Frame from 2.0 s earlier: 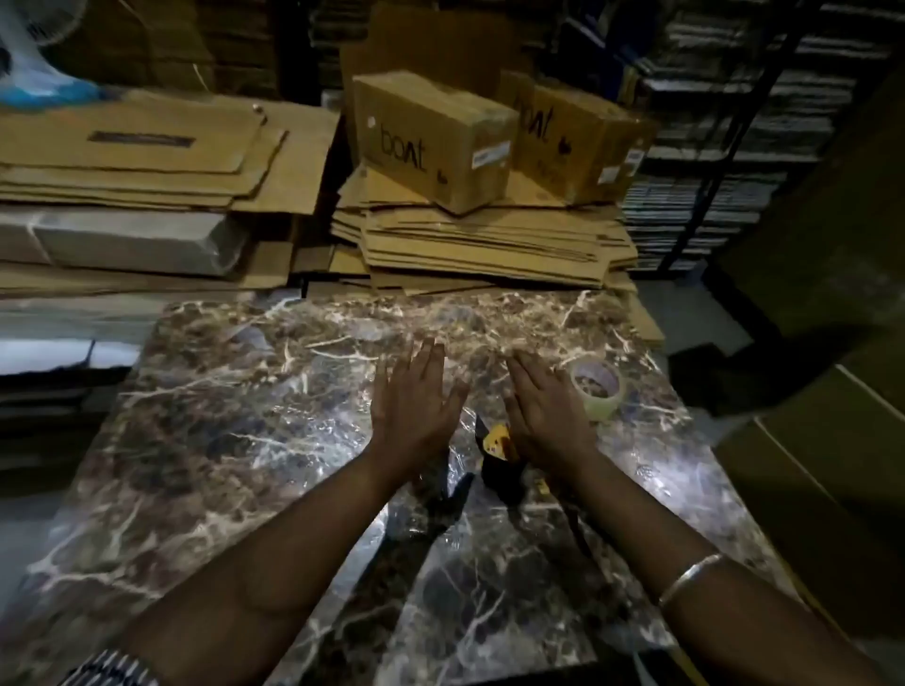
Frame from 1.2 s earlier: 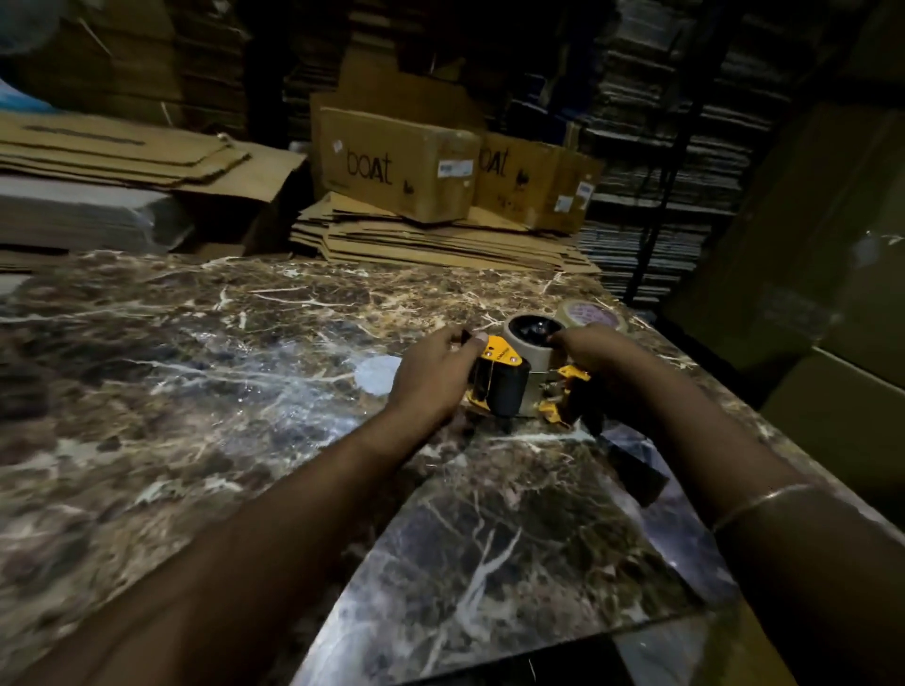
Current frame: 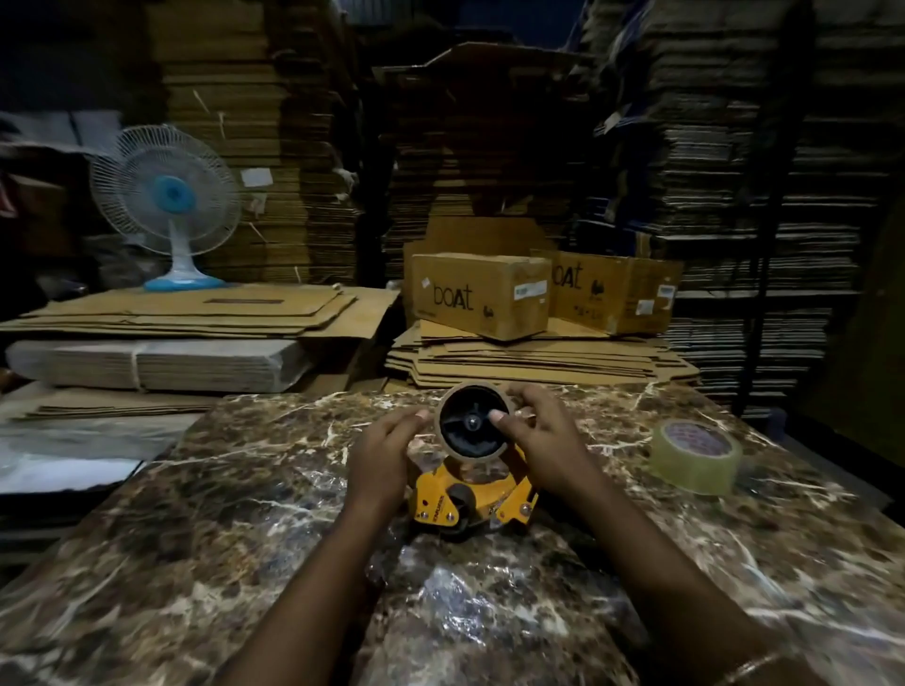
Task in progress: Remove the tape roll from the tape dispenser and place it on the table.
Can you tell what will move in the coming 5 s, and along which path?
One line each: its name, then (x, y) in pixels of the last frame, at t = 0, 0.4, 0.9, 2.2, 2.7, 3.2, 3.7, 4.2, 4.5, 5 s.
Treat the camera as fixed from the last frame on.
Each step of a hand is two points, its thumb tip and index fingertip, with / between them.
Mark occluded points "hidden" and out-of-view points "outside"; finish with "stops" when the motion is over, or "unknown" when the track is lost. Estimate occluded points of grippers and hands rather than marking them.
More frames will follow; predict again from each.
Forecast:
yellow and black tape dispenser: (485, 495) (490, 508) (486, 515) (486, 534) (496, 537) (495, 539) (492, 542) (488, 548) (485, 549) (483, 555)
nearly empty whitish tape roll: (474, 421) (471, 430) (470, 432) (470, 444) (479, 459) (474, 461) stops
left hand: (426, 408)/(430, 407) (449, 428)/(445, 409) (452, 447)/(439, 412) (454, 434)/(436, 446) (465, 450)/(443, 462) (461, 457)/(446, 459) (461, 454)/(449, 472) (455, 501)/(436, 465) (450, 499)/(450, 509) (461, 503)/(448, 524)
right hand: (491, 409)/(493, 392) (492, 431)/(502, 395) (481, 441)/(501, 401) (480, 441)/(500, 426) (491, 450)/(507, 464) (485, 455)/(505, 470) (482, 454)/(504, 479) (462, 477)/(496, 420) (464, 489)/(492, 415) (452, 487)/(482, 411)

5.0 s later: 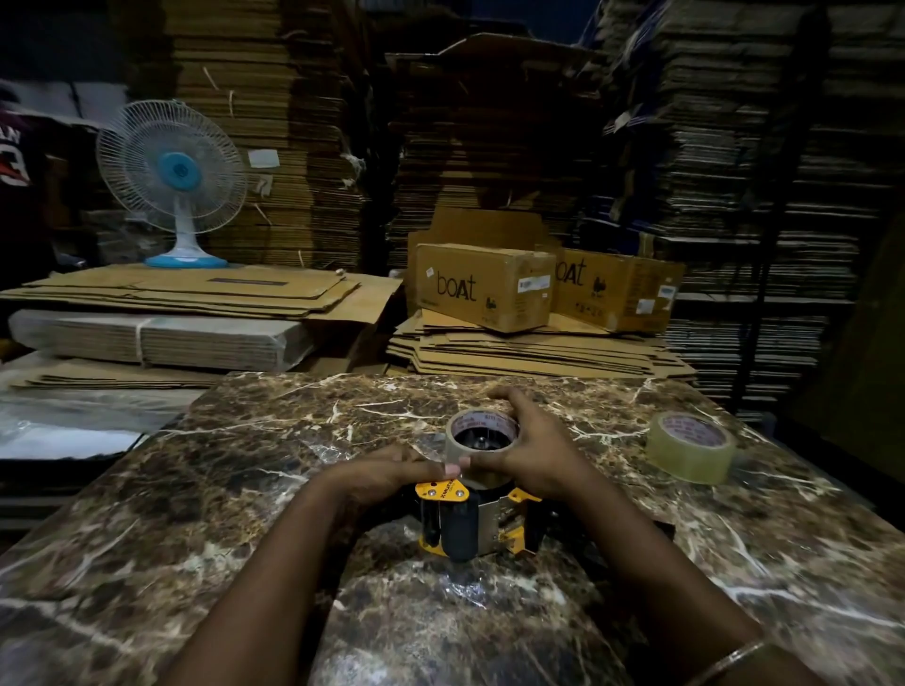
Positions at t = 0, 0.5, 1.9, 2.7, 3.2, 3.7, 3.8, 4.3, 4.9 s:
yellow and black tape dispenser: (489, 522) (492, 520) (499, 512) (502, 515) (499, 513) (500, 514) (500, 514) (501, 508) (505, 507)
nearly empty whitish tape roll: (481, 446) (482, 446) (485, 438) (485, 435) (483, 433) (485, 432) (487, 430) (523, 401) (545, 426)
left hand: (467, 476)/(453, 497) (467, 475)/(457, 486) (466, 462)/(468, 486) (464, 464)/(470, 488) (468, 464)/(467, 492) (463, 463)/(468, 487) (463, 463)/(466, 487) (466, 463)/(468, 494) (464, 469)/(450, 452)
right hand: (457, 463)/(487, 394) (483, 465)/(486, 406) (466, 457)/(488, 376) (469, 450)/(483, 376) (472, 452)/(484, 382) (471, 445)/(496, 376) (478, 449)/(496, 377) (503, 394)/(546, 371) (537, 407)/(559, 408)

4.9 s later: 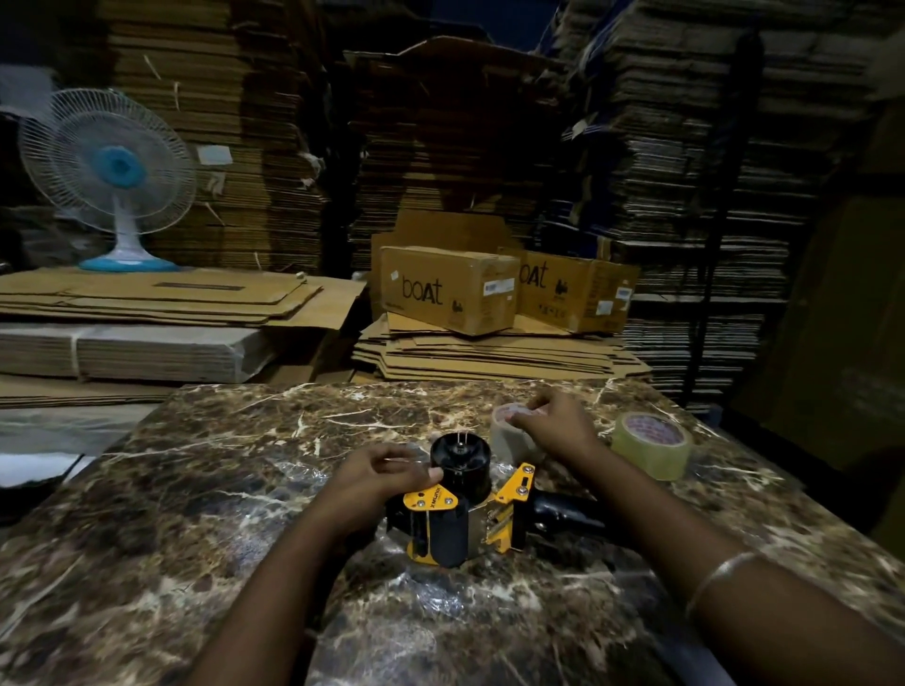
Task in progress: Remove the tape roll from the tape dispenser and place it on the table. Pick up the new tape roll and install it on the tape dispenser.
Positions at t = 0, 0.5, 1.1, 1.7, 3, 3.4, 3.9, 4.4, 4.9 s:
yellow and black tape dispenser: (481, 518) (492, 521) (467, 538) (429, 538) (439, 538) (432, 535) stops
full yellowish clear tape roll: (651, 446) (651, 446) (651, 446) (651, 446) (632, 387) (502, 420) (457, 429) (506, 421) (560, 445)
left hand: (438, 481)/(424, 463) (442, 459)/(392, 488) (437, 479)/(419, 480) (442, 445)/(425, 436) (474, 454)/(459, 449) (467, 422)/(453, 416) (443, 415)/(439, 443) (482, 416)/(476, 455) (484, 454)/(496, 415)
right hand: (508, 413)/(529, 413) (525, 487)/(550, 515) (464, 563)/(503, 548) (580, 466)/(581, 474) (625, 440)/(628, 400) (529, 461)/(523, 441) (513, 437)/(514, 397) (493, 474)/(526, 380) (580, 419)/(526, 399)

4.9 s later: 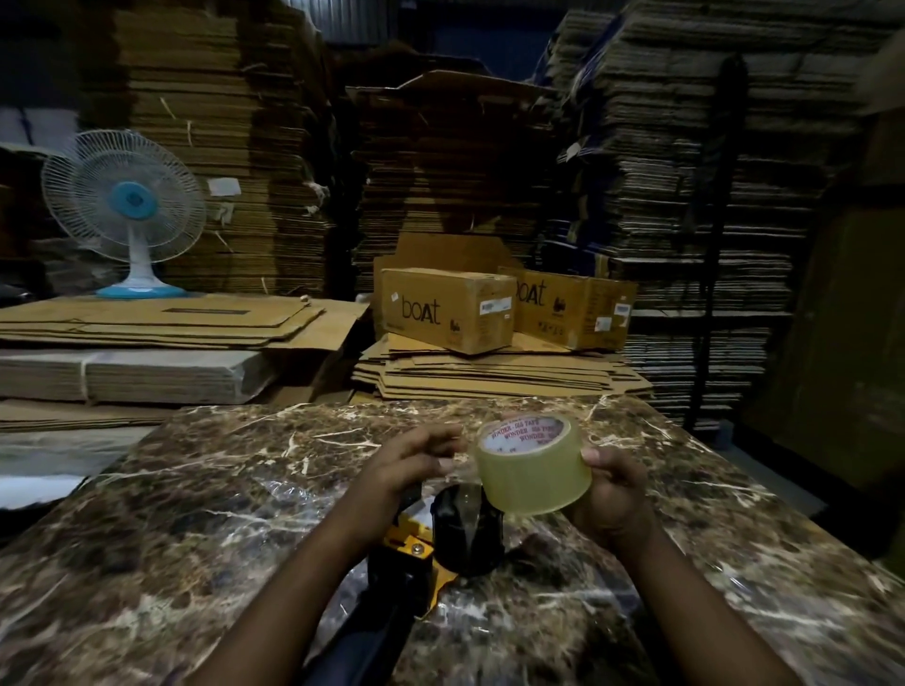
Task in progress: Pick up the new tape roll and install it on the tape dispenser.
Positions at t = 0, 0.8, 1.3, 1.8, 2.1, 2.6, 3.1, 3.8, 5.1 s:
yellow and black tape dispenser: (409, 554) (409, 554) (409, 554) (409, 554) (409, 554) (428, 558) (425, 561) (439, 555) (422, 564)
full yellowish clear tape roll: (530, 461) (502, 453) (461, 469) (466, 482) (452, 494) (472, 495) (474, 494) (490, 495) (479, 525)
left hand: (450, 470)/(467, 431) (425, 463)/(425, 450) (384, 455)/(390, 431) (388, 466)/(398, 444) (390, 471)/(399, 450) (395, 482)/(405, 466) (387, 505)/(403, 475) (483, 503)/(462, 451) (460, 529)/(449, 477)
right hand: (549, 434)/(499, 415) (526, 466)/(515, 413) (470, 494)/(488, 459) (473, 502)/(496, 472) (424, 535)/(471, 466) (465, 545)/(496, 464) (456, 555)/(490, 474) (482, 541)/(507, 462) (467, 556)/(501, 475)

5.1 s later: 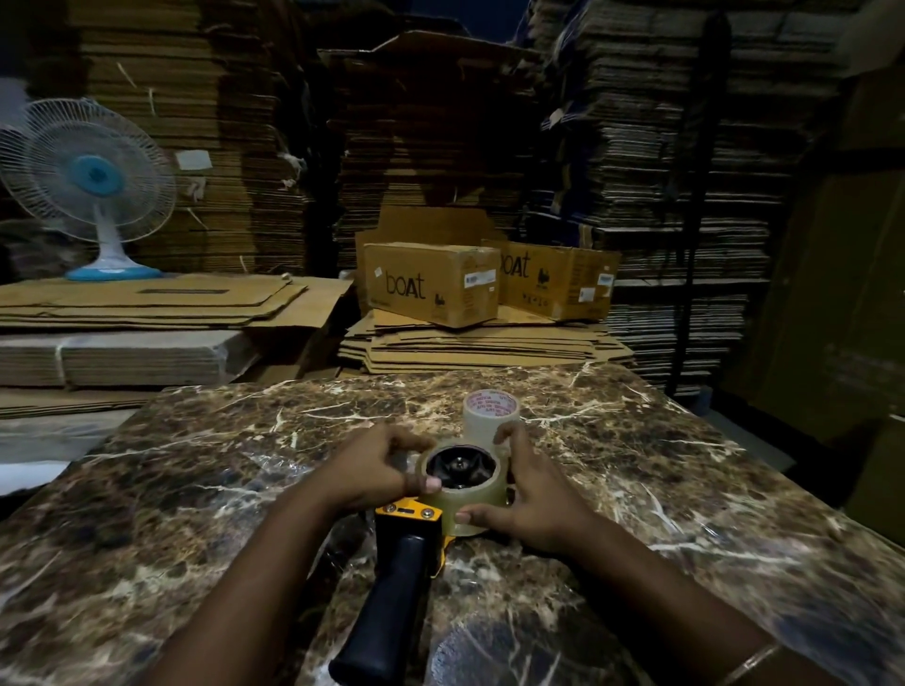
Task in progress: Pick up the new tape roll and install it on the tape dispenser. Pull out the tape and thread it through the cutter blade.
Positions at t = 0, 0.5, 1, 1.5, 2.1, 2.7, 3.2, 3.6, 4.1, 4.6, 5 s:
full yellowish clear tape roll: (464, 485) (458, 483) (458, 485) (448, 486) (444, 487) (457, 488) (458, 486) (458, 487) (438, 484) stops
left hand: (446, 491)/(435, 444) (401, 427)/(409, 409) (384, 430)/(392, 422) (366, 528)/(383, 494) (363, 524)/(352, 522) (388, 494)/(393, 447) (410, 484)/(403, 442) (413, 496)/(411, 481) (388, 509)/(392, 502) (337, 521)/(322, 539) (336, 542)/(338, 521)
right hand: (453, 516)/(485, 439) (433, 513)/(468, 443) (440, 491)/(480, 438) (403, 541)/(417, 498) (406, 534)/(419, 510) (467, 486)/(463, 420) (487, 476)/(462, 425) (474, 455)/(460, 426) (404, 533)/(432, 529) (403, 530)/(444, 521) (404, 534)/(445, 523)

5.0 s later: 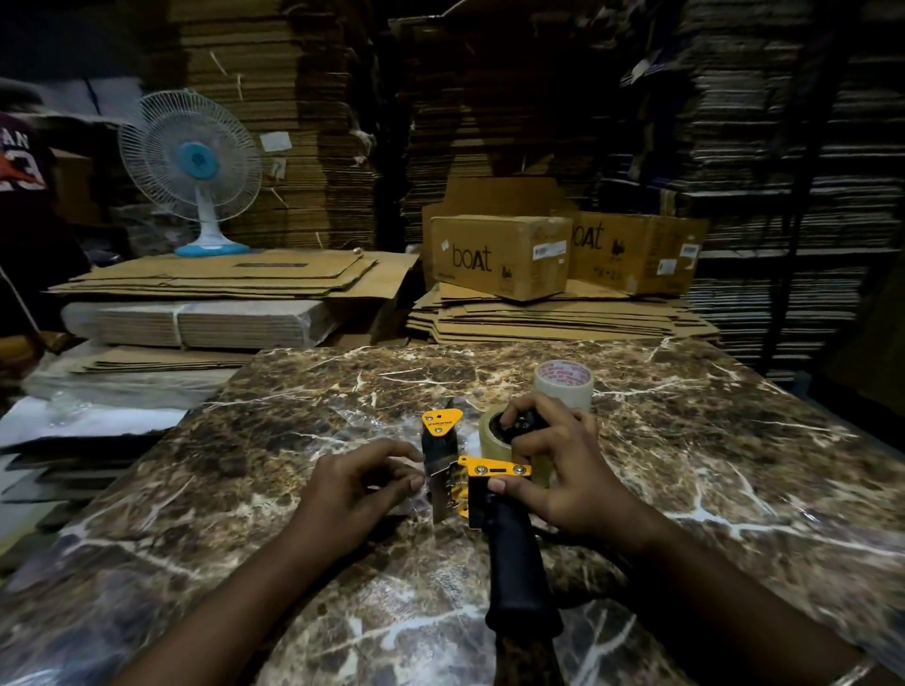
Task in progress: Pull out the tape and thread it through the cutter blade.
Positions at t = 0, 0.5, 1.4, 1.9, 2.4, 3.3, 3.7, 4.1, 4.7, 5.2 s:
full yellowish clear tape roll: (515, 440) (514, 439) (512, 439) (516, 435) (504, 435) (535, 460) (534, 462) (534, 465) (534, 464) hidden
left hand: (420, 488)/(423, 469) (403, 487)/(412, 463) (390, 519)/(419, 497) (381, 502)/(380, 460) (420, 498)/(416, 484) (411, 504)/(398, 474) (411, 508)/(396, 479) (389, 511)/(387, 483) (408, 465)/(408, 464) (390, 465)/(391, 464)
right hand: (485, 484)/(524, 478) (487, 485)/(521, 479) (490, 485)/(524, 475) (495, 475)/(530, 471) (450, 500)/(431, 386) (421, 457)/(417, 450) (415, 451)/(418, 451) (415, 436)/(424, 432) (412, 456)/(407, 450) (440, 493)/(426, 391)

